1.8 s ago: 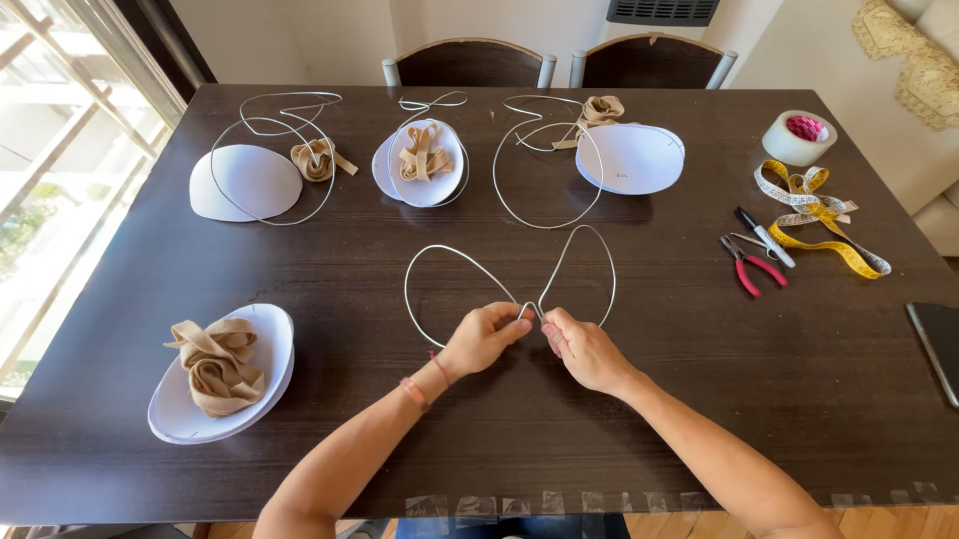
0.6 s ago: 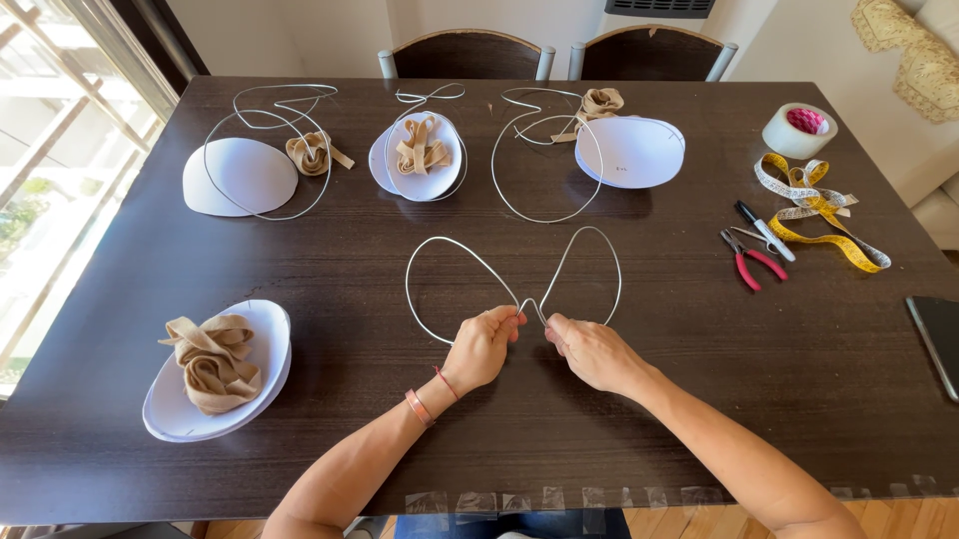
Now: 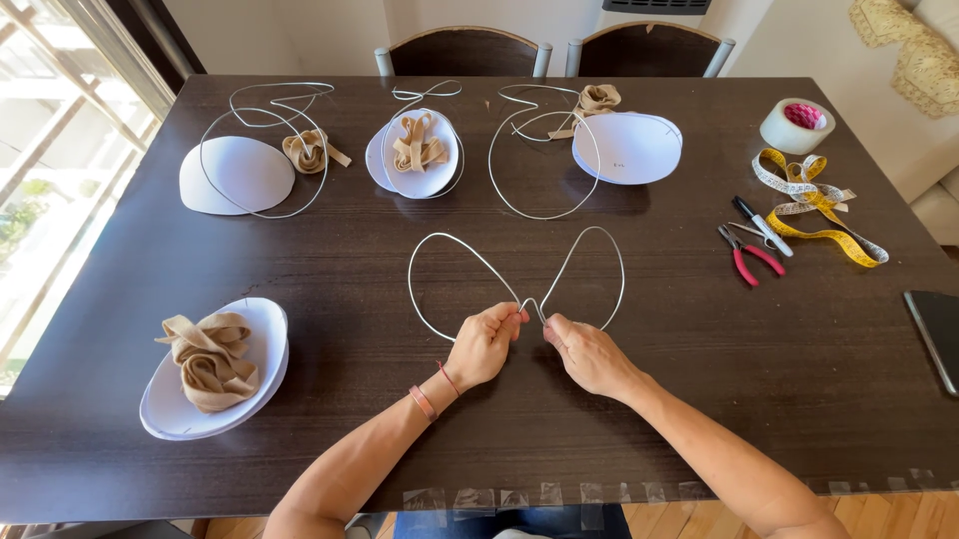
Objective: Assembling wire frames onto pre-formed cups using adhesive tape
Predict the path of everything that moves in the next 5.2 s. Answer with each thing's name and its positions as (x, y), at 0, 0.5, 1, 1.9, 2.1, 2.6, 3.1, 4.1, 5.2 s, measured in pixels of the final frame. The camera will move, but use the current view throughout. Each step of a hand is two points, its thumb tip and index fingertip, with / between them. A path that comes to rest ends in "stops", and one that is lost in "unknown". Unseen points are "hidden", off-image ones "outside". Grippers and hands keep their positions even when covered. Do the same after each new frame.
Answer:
double-loop wire frame: (530, 299) (530, 298) (524, 298) (531, 345) (541, 351) (540, 350) (545, 358) (517, 250) (511, 237)
piece of clear tape: (590, 493) (590, 493) (590, 493) (590, 493) (590, 493) (590, 493) (580, 424) (557, 281) (529, 241)
left hand: (514, 318)/(524, 323) (524, 315)/(526, 319) (540, 319)/(537, 320) (550, 372)/(541, 374) (558, 378)/(550, 378) (559, 376)/(551, 377) (564, 379)/(547, 391) (538, 274)/(537, 278) (523, 260)/(518, 261)
right hand: (544, 334)/(551, 339) (547, 330)/(553, 337) (544, 329)/(553, 341) (571, 431)/(584, 387) (563, 524)/(567, 483) (582, 534)/(605, 522) (594, 518)/(600, 520) (569, 276)/(574, 263) (537, 265)/(533, 252)

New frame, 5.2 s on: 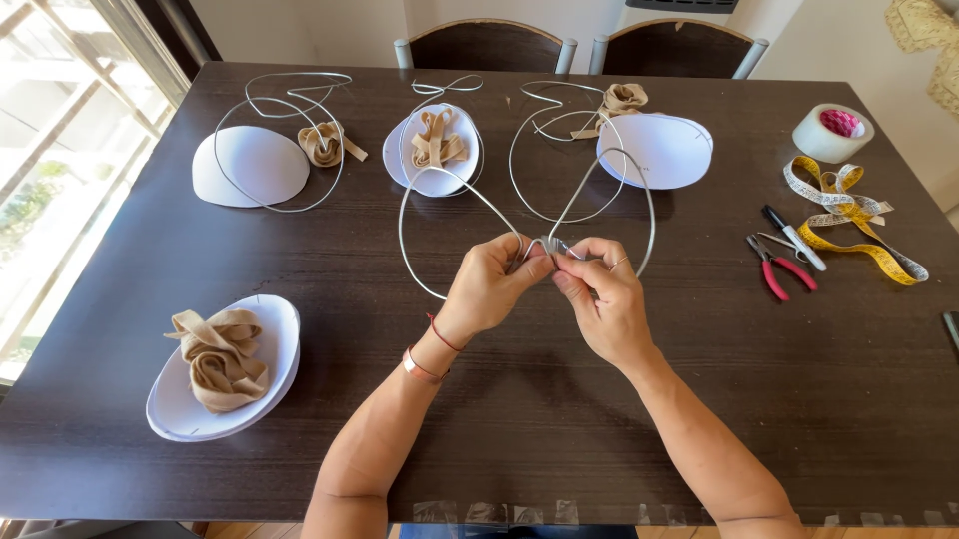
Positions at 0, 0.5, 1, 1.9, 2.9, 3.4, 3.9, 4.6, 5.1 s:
double-loop wire frame: (535, 241) (535, 249) (536, 256) (542, 264) (546, 270) stops
piece of clear tape: (554, 247) (565, 264) (568, 277) (571, 280) (573, 288) (572, 285) (586, 308) (579, 297) (565, 327)
left hand: (546, 265)/(541, 266) (555, 277)/(547, 276) (557, 278)/(551, 279) (560, 284)/(553, 288) (570, 296)/(560, 291) (567, 297)/(556, 293) (568, 292)/(559, 287) (572, 293)/(560, 285) (571, 300)/(561, 293)
right hand: (562, 272)/(558, 258) (563, 280)/(560, 276) (565, 296)/(565, 291) (567, 306)/(569, 304) (569, 315)/(578, 317) (567, 316)/(576, 316) (600, 298)/(609, 260) (569, 312)/(592, 276) (567, 319)/(574, 319)

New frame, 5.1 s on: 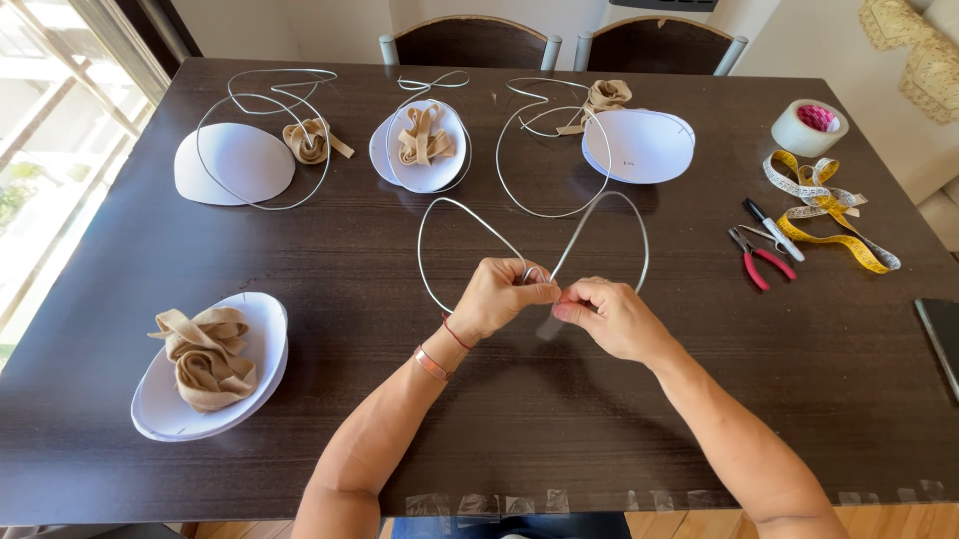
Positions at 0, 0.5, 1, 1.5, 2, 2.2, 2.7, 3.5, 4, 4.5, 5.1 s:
piece of clear tape: (553, 322) (562, 310) (565, 301) (570, 312) (562, 302) (558, 297) (561, 301) (565, 308) (562, 301) (563, 310) (565, 316)
right hand: (555, 314)/(562, 314) (555, 355)/(567, 287) (572, 290)/(575, 295) (561, 301)/(562, 297) (544, 331)/(557, 305) (560, 304)/(565, 302) (560, 290)/(553, 274) (544, 328)/(581, 334) (566, 306)/(565, 316) (569, 313)/(565, 329) (560, 325)/(564, 332)

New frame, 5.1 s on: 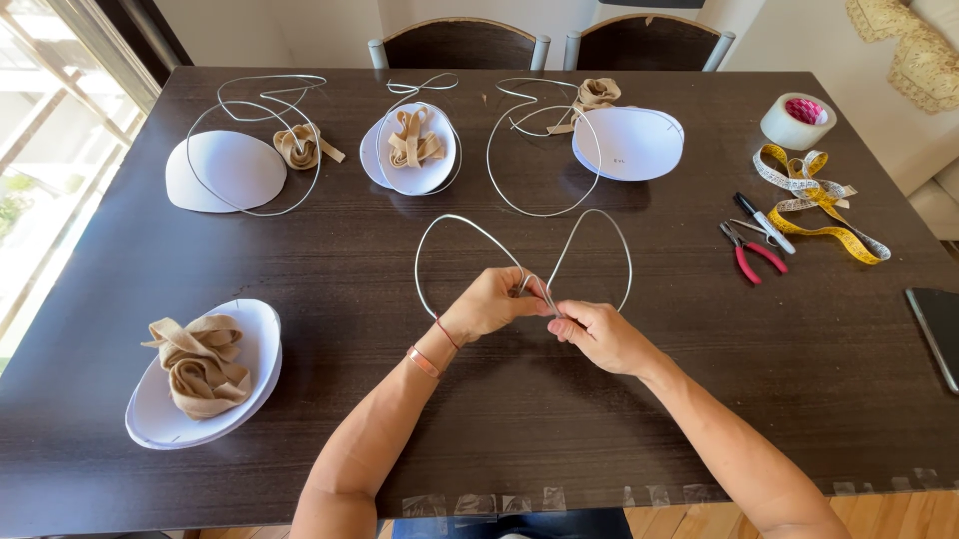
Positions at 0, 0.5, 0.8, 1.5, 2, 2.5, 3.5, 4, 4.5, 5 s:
double-loop wire frame: (530, 275) (528, 273) (527, 265) (549, 277) (550, 270) (552, 266) (551, 262) (563, 306) (559, 373) (564, 379)
piece of clear tape: (557, 313) (550, 308) (551, 299) hidden hidden hidden hidden hidden (596, 424) (600, 430)
left hand: (550, 309)/(549, 297) (546, 311)/(538, 296) (541, 296)/(541, 284) (543, 294)/(548, 295) (534, 295)/(546, 292) (536, 293)/(544, 290) (537, 284)/(536, 303) (547, 335)/(542, 360) (538, 399)/(544, 417) (544, 406)/(548, 424)
right hand: (553, 322)/(557, 329) (548, 316)/(548, 325) (551, 303)/(560, 324) (567, 312)/(554, 315) (564, 295)/(552, 304) (563, 292)/(552, 300) (558, 287)/(549, 293) (578, 348)/(569, 320) outside/(571, 511) (557, 510)/(552, 505)

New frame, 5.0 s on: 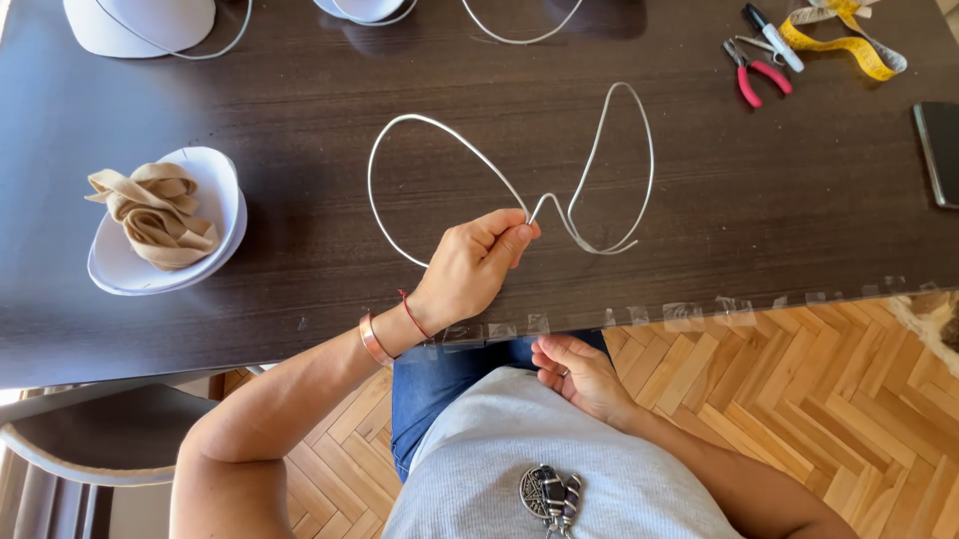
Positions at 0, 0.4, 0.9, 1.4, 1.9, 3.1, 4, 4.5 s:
double-loop wire frame: (545, 196) (539, 189) (538, 101) (499, 43) (488, 42) (495, 52) stops
piece of clear tape: (583, 244) (576, 233) (581, 137) (532, 55) hidden hidden hidden hidden
piece of clear tape: (538, 325) (539, 345) (536, 207) (511, 58) outside outside outside (545, 29)
left hand: (524, 225)/(529, 245) (518, 220)/(527, 232) (522, 137)/(534, 144) (497, 77)/(511, 77) (510, 64)/(516, 61) (490, 77)/(492, 76) stops
right hand: (543, 341)/(538, 340) (548, 349)/(546, 355) (561, 228)/(567, 228) (523, 102)/(545, 92) (512, 83)/(536, 19) (518, 105)/(580, 3) (532, 101)/(566, 6) (594, 77)/(564, 44)

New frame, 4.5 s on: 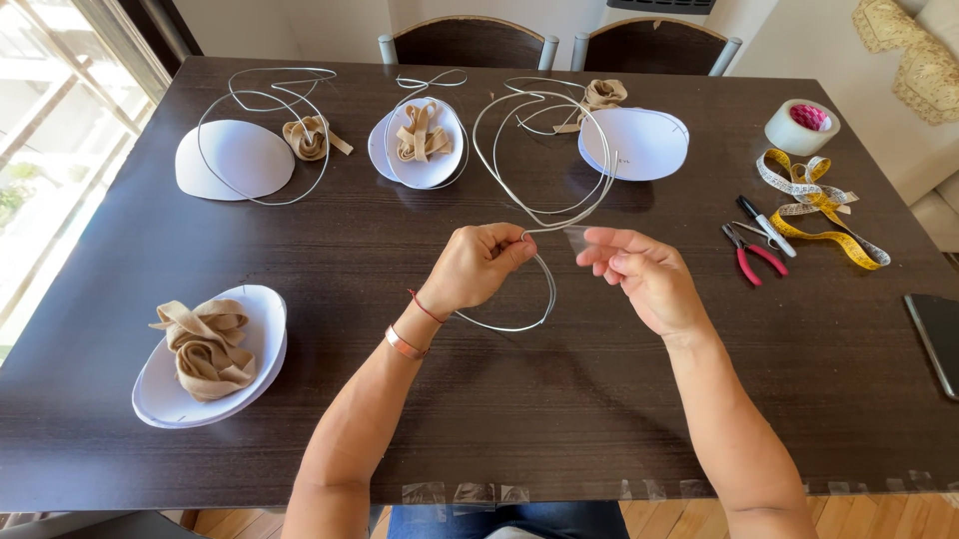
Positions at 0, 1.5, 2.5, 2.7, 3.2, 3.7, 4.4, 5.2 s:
double-loop wire frame: (530, 234) (533, 222) (530, 218) (530, 216) (522, 216) (511, 210) stops
piece of clear tape: (577, 238) (558, 253) (541, 245) (538, 264) (546, 255) (539, 246) (543, 258) (534, 248)
left hand: (529, 250)/(529, 252) (538, 235)/(539, 236) (535, 229)/(536, 232) (531, 229)/(532, 229) (523, 229)/(525, 230) (511, 225)/(515, 225) (515, 231)/(519, 233) (513, 233)/(516, 234)
right hand: (614, 262)/(589, 232) (552, 266)/(594, 255) (543, 252)/(551, 251) (545, 245)/(543, 258) (526, 276)/(555, 239) (548, 256)/(551, 253) (537, 251)/(536, 265) (531, 259)/(531, 245)

